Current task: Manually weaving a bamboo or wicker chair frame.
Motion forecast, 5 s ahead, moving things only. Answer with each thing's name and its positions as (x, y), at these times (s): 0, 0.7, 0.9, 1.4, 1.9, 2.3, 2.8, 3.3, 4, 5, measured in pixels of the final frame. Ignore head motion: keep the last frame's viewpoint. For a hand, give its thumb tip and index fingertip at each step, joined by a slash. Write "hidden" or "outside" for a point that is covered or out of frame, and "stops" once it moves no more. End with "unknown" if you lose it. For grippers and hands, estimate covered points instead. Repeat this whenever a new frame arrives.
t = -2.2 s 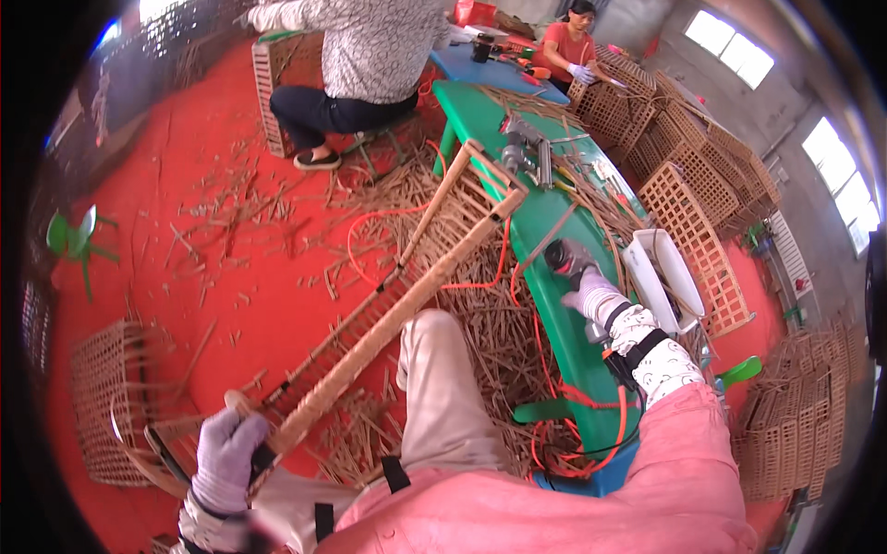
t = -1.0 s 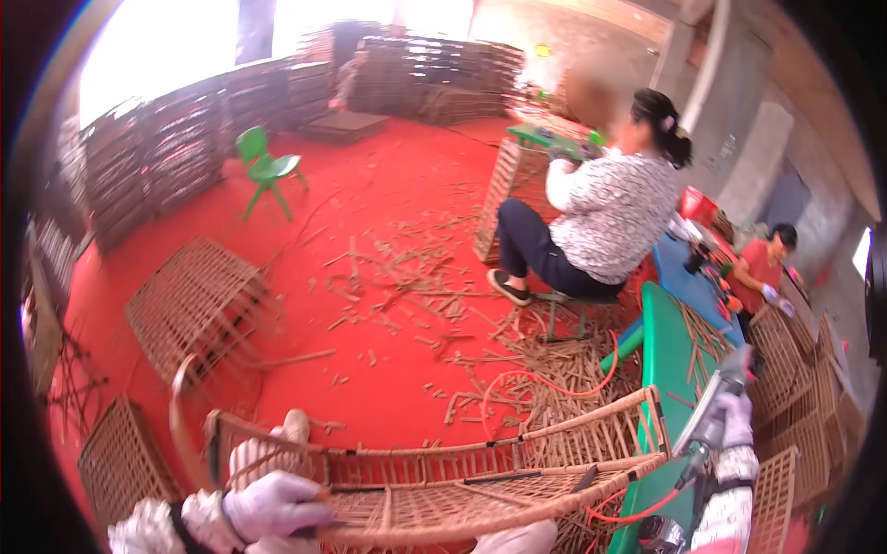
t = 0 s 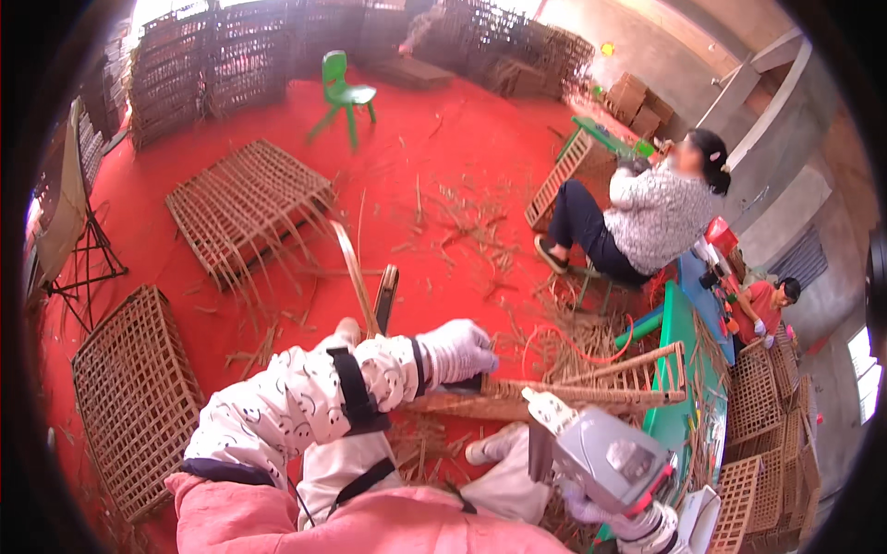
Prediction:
woven wicker chair frame: (499, 395) (495, 380) (506, 371) (486, 365) (484, 368) (497, 368) (499, 372) (529, 355) (550, 351) (534, 381)
grey pneumatic nail gun: (603, 460) (682, 441) (657, 460) (620, 387) (601, 370) (590, 371) (588, 371) (699, 391) (680, 410) (670, 488)
left hand: (494, 367)/(481, 365) (458, 324)/(443, 332) (468, 315)/(456, 323) (500, 325)/(486, 329) (505, 331)/(489, 334) (505, 334)/(492, 339) (505, 335)/(492, 340) (481, 323)/(467, 330) (465, 339)/(461, 342) (456, 367)/(485, 343)
right hand: (586, 477)/(588, 450) (672, 470)/(672, 445) (656, 501)/(653, 486) (611, 444)/(610, 425) (591, 424)/(589, 392) (592, 438)/(593, 423) (588, 428)/(583, 400) (705, 396)/(698, 394) (692, 397)/(696, 395) outside

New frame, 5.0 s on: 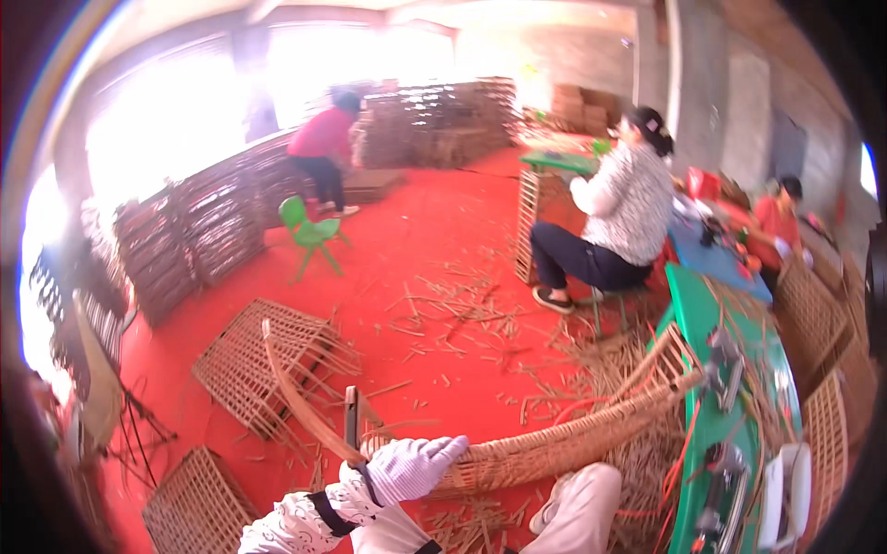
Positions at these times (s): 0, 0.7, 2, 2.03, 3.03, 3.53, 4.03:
woven wicker chair frame: (520, 454) (501, 476) (475, 477) (474, 477) (510, 469) (534, 467) (516, 466)
pink-handled snips: hidden (504, 442) (493, 441) (493, 441) (774, 538) hidden hidden
left hand: (441, 465)/(459, 437) (490, 492)/(491, 463) (452, 435)/(460, 431) (452, 434)/(459, 431) (473, 466)/(470, 453) (465, 473)/(463, 444) (451, 470)/(451, 445)
right hand: outside/(765, 540) (513, 460)/(503, 399) (517, 450)/(512, 419) (515, 450)/(511, 420) (756, 532)/(762, 530) (760, 472)/(793, 437) unknown

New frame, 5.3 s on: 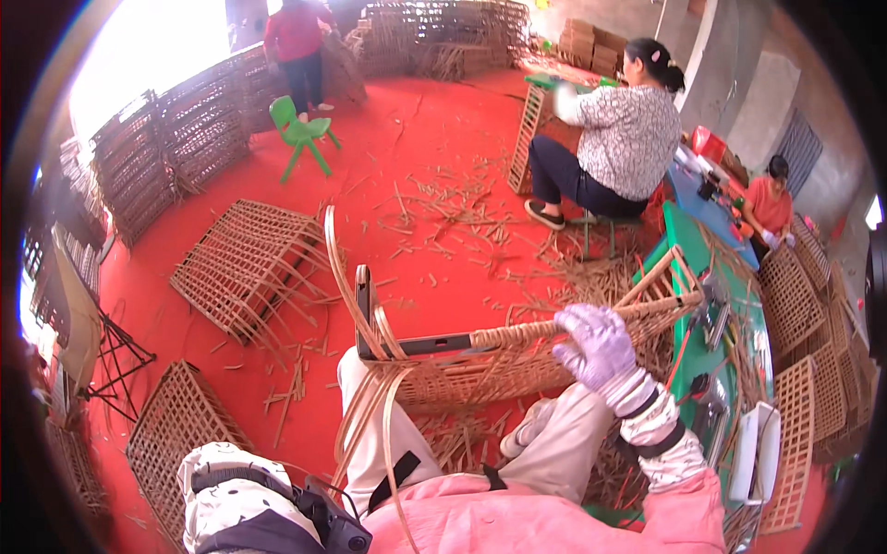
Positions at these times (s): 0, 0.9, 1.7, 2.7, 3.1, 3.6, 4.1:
woven wicker chair frame: (506, 363) (511, 356) (500, 380) (515, 286) (545, 293) (426, 365) (417, 379)
long wicker strip: (391, 464) (454, 451) (486, 287) hidden hidden hidden hidden
right hand: (556, 352)/(560, 318) (554, 330)/(558, 297) (476, 301)/(466, 304) (467, 436)/(468, 438) (482, 409)/(481, 413) (534, 306)/(534, 297) (508, 291)/(511, 283)

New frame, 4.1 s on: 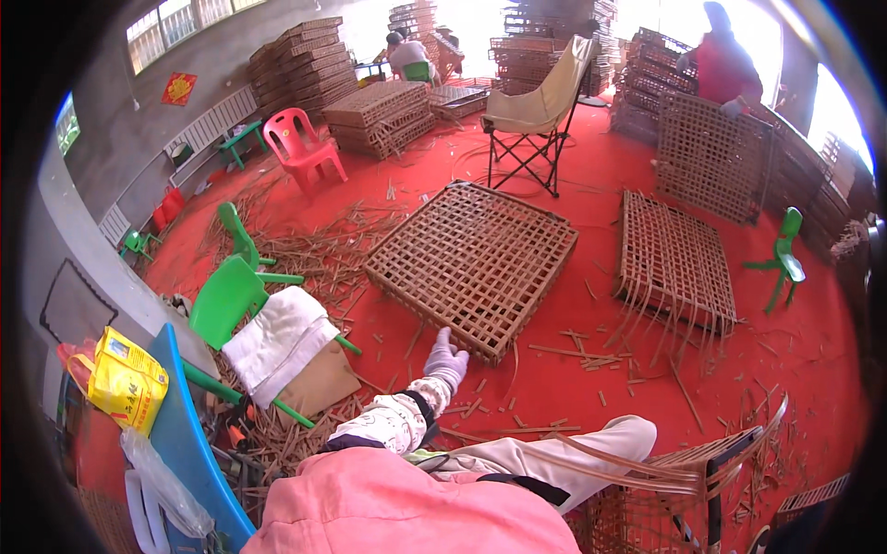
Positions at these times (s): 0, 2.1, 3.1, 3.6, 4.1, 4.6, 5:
woven wicker chair frame: (651, 499) outside outside outside outside outside outside
left hand: (464, 354)/(445, 329) outside/(708, 543) outside/(701, 553) outside/(701, 545) outside/(689, 549) outside/(678, 545) outside/(674, 549)

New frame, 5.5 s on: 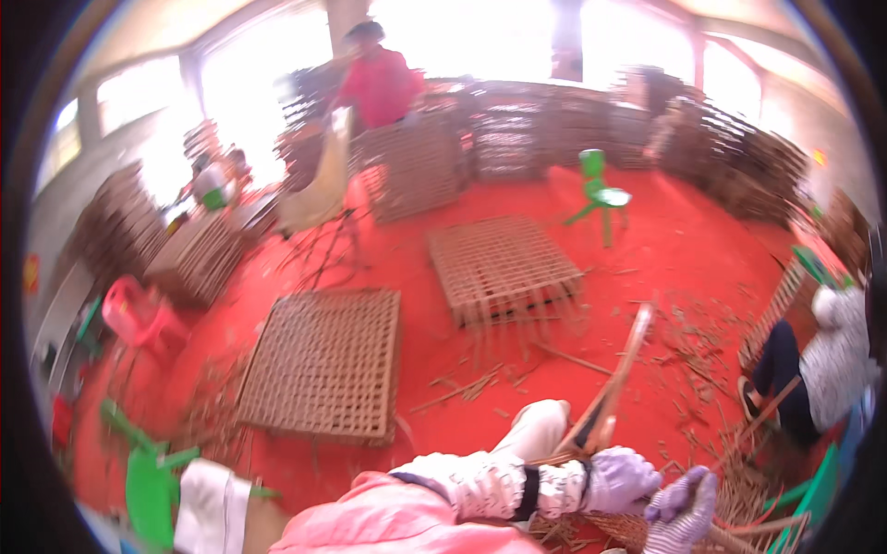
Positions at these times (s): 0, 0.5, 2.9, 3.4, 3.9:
woven wicker chair frame: (631, 526) (601, 517) hidden hidden hidden
long wicker strip: (751, 429) (715, 427) (767, 395) (758, 400) (765, 407)
right hand: (713, 475)/(689, 476) (683, 482)/(675, 481) (685, 461)/(682, 463) (680, 465)/(674, 463) (682, 456)/(675, 454)

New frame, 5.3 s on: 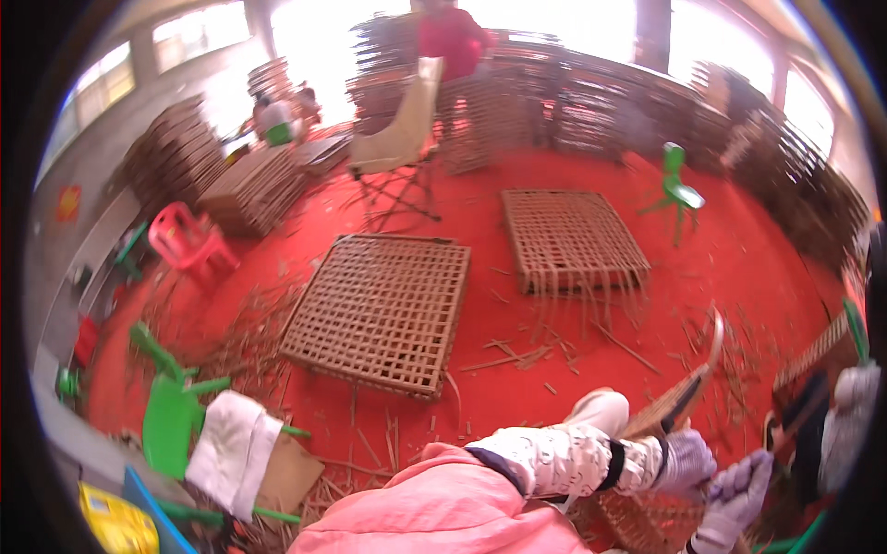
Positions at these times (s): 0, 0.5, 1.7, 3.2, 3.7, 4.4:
woven wicker chair frame: (638, 515) (643, 504) (654, 432) (651, 429) (652, 431) (679, 498)
long wicker strip: hidden (794, 433) (796, 440) (786, 451) (790, 434) (781, 406)
left hand: (691, 496)/(690, 473) (692, 484)/(693, 476) (684, 489)/(696, 470) (680, 495)/(714, 467) (686, 497)/(692, 483) (691, 477)/(683, 465)
right hand: (769, 457)/(755, 459) (755, 468)/(732, 468) (751, 467)/(730, 461) (744, 472)/(730, 461) (745, 482)/(724, 483) (760, 466)/(742, 491)

